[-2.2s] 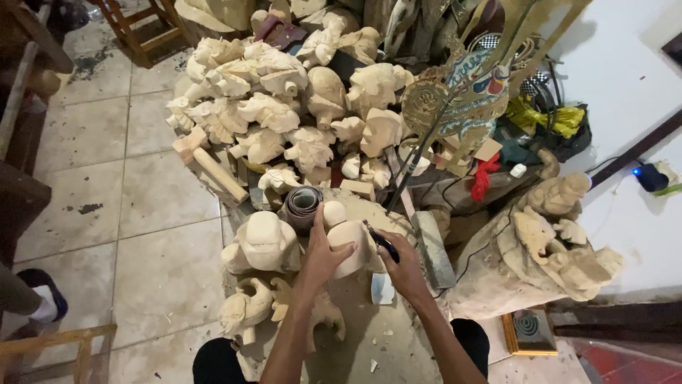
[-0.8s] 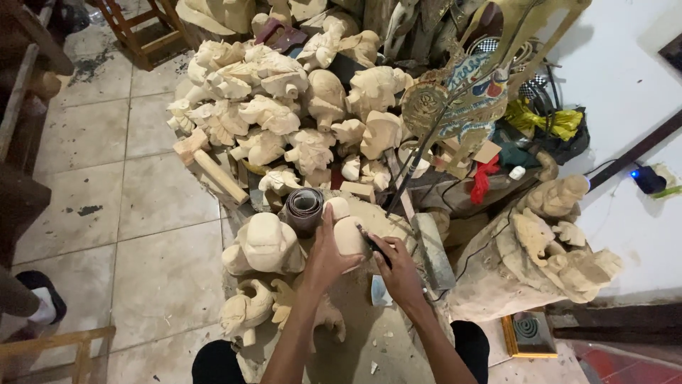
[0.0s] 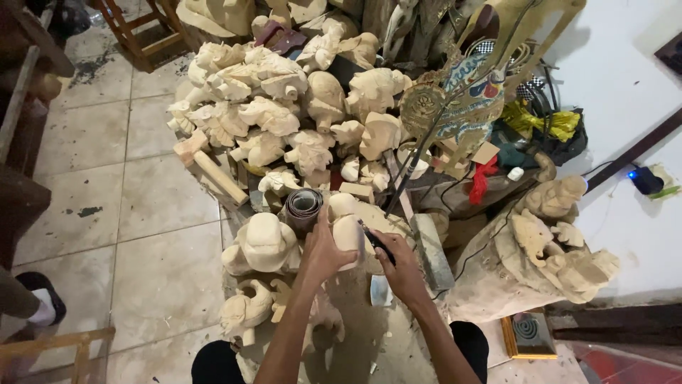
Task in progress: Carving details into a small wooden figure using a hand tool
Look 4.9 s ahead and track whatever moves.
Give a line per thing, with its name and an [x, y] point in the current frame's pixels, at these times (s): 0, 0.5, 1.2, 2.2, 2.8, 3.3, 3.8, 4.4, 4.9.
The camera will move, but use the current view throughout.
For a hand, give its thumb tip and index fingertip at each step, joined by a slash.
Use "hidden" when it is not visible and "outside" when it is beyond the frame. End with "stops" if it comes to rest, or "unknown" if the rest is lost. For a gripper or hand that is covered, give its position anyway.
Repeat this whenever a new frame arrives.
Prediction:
left hand: [360, 256]/[325, 202] [362, 254]/[341, 212] [364, 254]/[342, 212] [362, 252]/[341, 212] [364, 256]/[340, 213] [361, 255]/[339, 213] [358, 256]/[333, 213] [352, 254]/[325, 214] [356, 261]/[333, 214]
right hand: [380, 247]/[374, 229] [374, 245]/[365, 228] [373, 244]/[363, 227] [374, 243]/[360, 228] [373, 252]/[358, 237] [378, 235]/[369, 218] [377, 238]/[370, 220] [372, 244]/[364, 227] [372, 251]/[363, 235]

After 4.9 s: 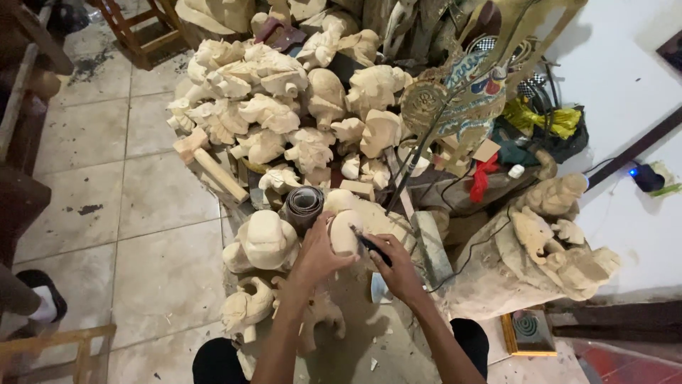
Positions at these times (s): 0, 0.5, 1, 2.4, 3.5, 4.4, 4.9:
left hand: [357, 258]/[334, 212] [349, 267]/[338, 210] [352, 271]/[344, 215] [360, 263]/[340, 215] [369, 259]/[341, 215] stops

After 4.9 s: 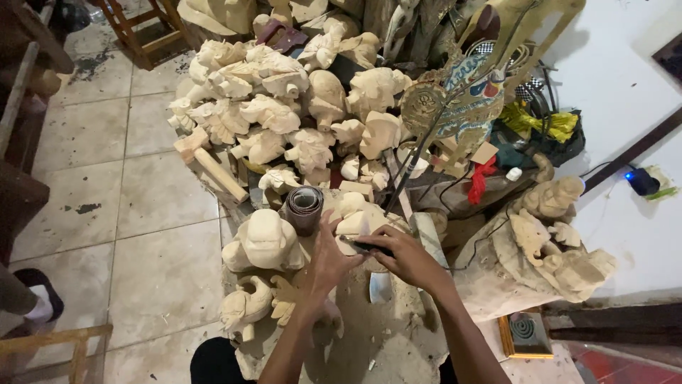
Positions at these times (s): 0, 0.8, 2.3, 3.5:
small pale wooden figure: [352, 224] [350, 224] [345, 225] [373, 211]
black-handled carving knife: [367, 245] [375, 247] [378, 245] [397, 230]
left hand: [367, 257]/[332, 209] [369, 253]/[336, 214] [361, 257]/[337, 225] [362, 238]/[366, 231]
right hand: [372, 254]/[358, 241] [381, 254]/[365, 237] [381, 248]/[369, 230] [385, 235]/[395, 220]

